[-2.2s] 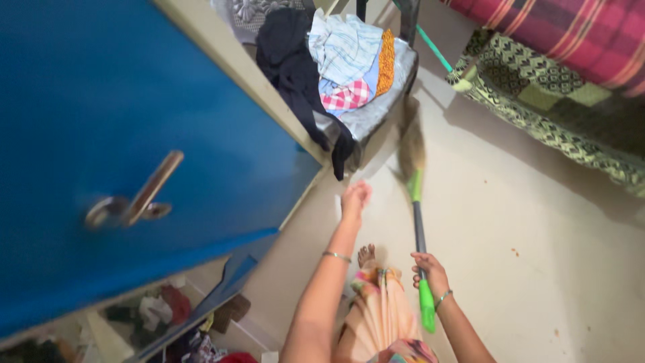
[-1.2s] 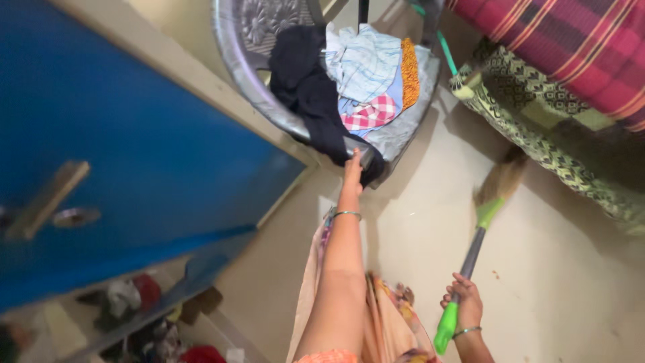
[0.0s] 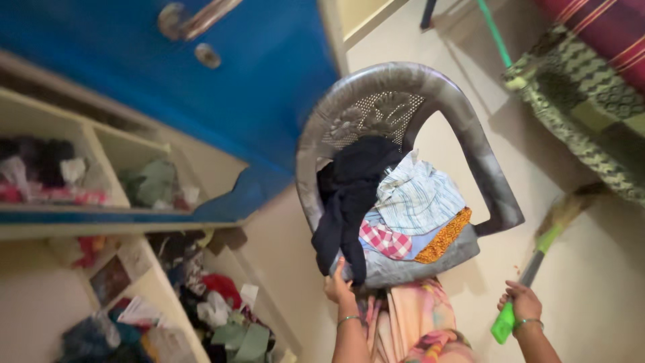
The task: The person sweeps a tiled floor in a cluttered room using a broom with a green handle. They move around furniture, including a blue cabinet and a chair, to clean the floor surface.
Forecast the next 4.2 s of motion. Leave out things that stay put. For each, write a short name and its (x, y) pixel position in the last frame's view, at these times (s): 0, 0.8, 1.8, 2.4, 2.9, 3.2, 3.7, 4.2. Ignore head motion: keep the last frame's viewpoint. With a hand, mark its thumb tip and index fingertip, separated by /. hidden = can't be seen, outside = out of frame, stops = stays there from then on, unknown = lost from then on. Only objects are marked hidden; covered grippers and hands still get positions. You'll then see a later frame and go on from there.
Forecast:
grass broom with green handle: (540, 252) (457, 313) outside outside (354, 355) (384, 324) (380, 331) (403, 296)
grey plastic chair piled with clothes: (388, 187) (268, 293) outside outside outside stops
left hand: (341, 257)/(337, 268) outside outside outside outside outside outside outside
right hand: (507, 286)/(503, 277) outside outside outside outside outside outside outside

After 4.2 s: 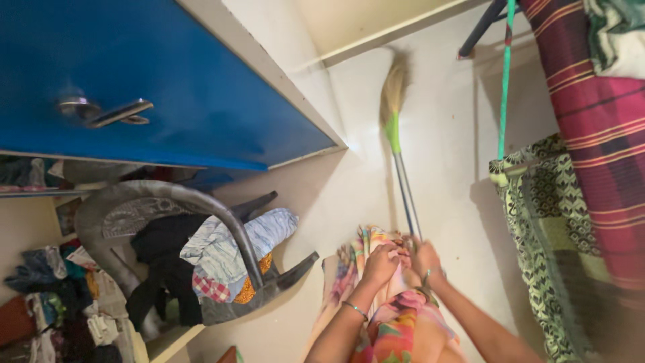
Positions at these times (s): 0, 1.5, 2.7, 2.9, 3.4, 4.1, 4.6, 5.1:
grass broom with green handle: (397, 154) (411, 149) (418, 104) (409, 101) (403, 103) (373, 168) (423, 202) (391, 203)
left hand: (395, 256)/(394, 247) (403, 244)/(401, 235) (386, 247)/(386, 241) (385, 246)/(386, 241) (388, 247)/(387, 240) (371, 256)/(368, 243) (353, 269)/(357, 262) (345, 276)/(350, 271)
right hand: (408, 246)/(408, 235) (447, 215)/(443, 207) (407, 151)/(405, 143) (400, 165)/(398, 156) (408, 164)/(405, 158) (395, 241)/(393, 239) (412, 260)/(409, 250) (390, 286)/(390, 275)

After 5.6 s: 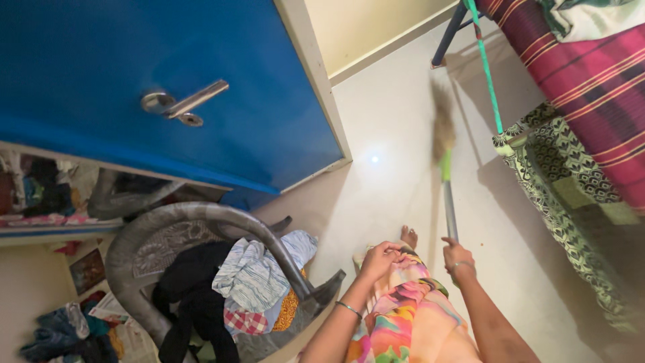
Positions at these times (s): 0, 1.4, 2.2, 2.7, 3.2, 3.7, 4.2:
grass broom with green handle: (446, 182) (476, 143) (482, 99) (476, 72) (466, 54) (515, 75) (485, 60)
left hand: (395, 253)/(397, 248) (433, 152)/(437, 149) (432, 163)/(434, 157) (437, 171)/(440, 171) (425, 137)/(427, 128) (411, 152)/(413, 143) (413, 161)/(417, 154)
right hand: (447, 251)/(444, 241) (460, 195)/(466, 204) (453, 148)/(455, 152) (468, 108)/(464, 111) (454, 103)/(459, 99) (512, 80)/(505, 79) (482, 80)/(485, 80)

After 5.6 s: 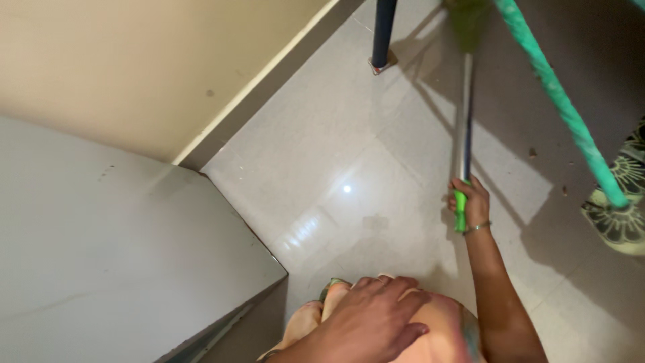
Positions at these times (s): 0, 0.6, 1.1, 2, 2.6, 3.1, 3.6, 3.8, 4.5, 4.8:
grass broom with green handle: (469, 56) (527, 68) (575, 65) (424, 115) (445, 140) (552, 227) (551, 291) (435, 256) outside (524, 324)
left hand: (422, 332)/(424, 298) (423, 326)/(423, 294) (425, 332)/(426, 298) (433, 305)/(436, 276) (445, 269)/(452, 247) (528, 313)/(542, 292) outside outside outside outside
right hand: (455, 181)/(455, 178) (443, 196)/(455, 185) (576, 98)/(568, 100) (446, 254)/(442, 237) (474, 241)/(480, 250) (546, 348)/(536, 362) outside outside outside outside

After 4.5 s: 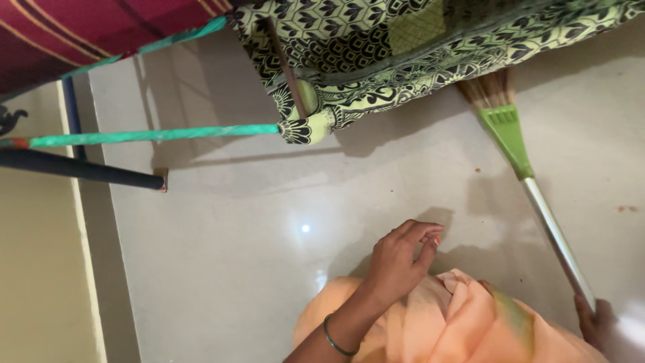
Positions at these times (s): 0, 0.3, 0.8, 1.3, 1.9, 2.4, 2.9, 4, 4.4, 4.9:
grass broom with green handle: (527, 179) (418, 187) (340, 133) (393, 126) (227, 124) (326, 117) (418, 110) outside outside hidden
left hand: (432, 242)/(438, 229) (443, 235)/(453, 222) (460, 224)/(463, 200) (434, 238)/(438, 220) (390, 244)/(393, 228) (361, 278)/(360, 268) (393, 245)/(396, 231) unknown
right hand: (572, 292)/(589, 307) (528, 263)/(540, 254) (380, 161)/(394, 157) (385, 192)/(397, 184) (301, 169)/(299, 152) (362, 75)/(361, 73) (405, 124)/(401, 125) (576, 336)/(558, 346) outside unknown

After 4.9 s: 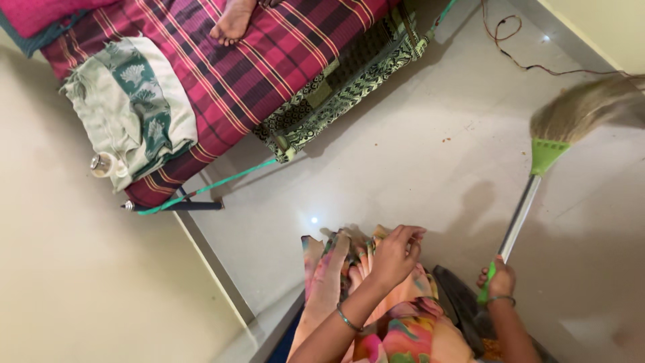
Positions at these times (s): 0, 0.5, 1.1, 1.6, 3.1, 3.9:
grass broom with green handle: (535, 176) (431, 222) (340, 175) (461, 177) (487, 222) (462, 285)
left hand: (416, 243)/(421, 232) (431, 252)/(435, 242) (383, 256)/(380, 244) (411, 276)/(412, 267) (409, 344)/(409, 326) (428, 355)/(428, 337)
right hand: (498, 252)/(494, 262) (502, 330)/(508, 317) (390, 218)/(386, 211) (464, 237)/(465, 227) (488, 286)/(487, 280) outside

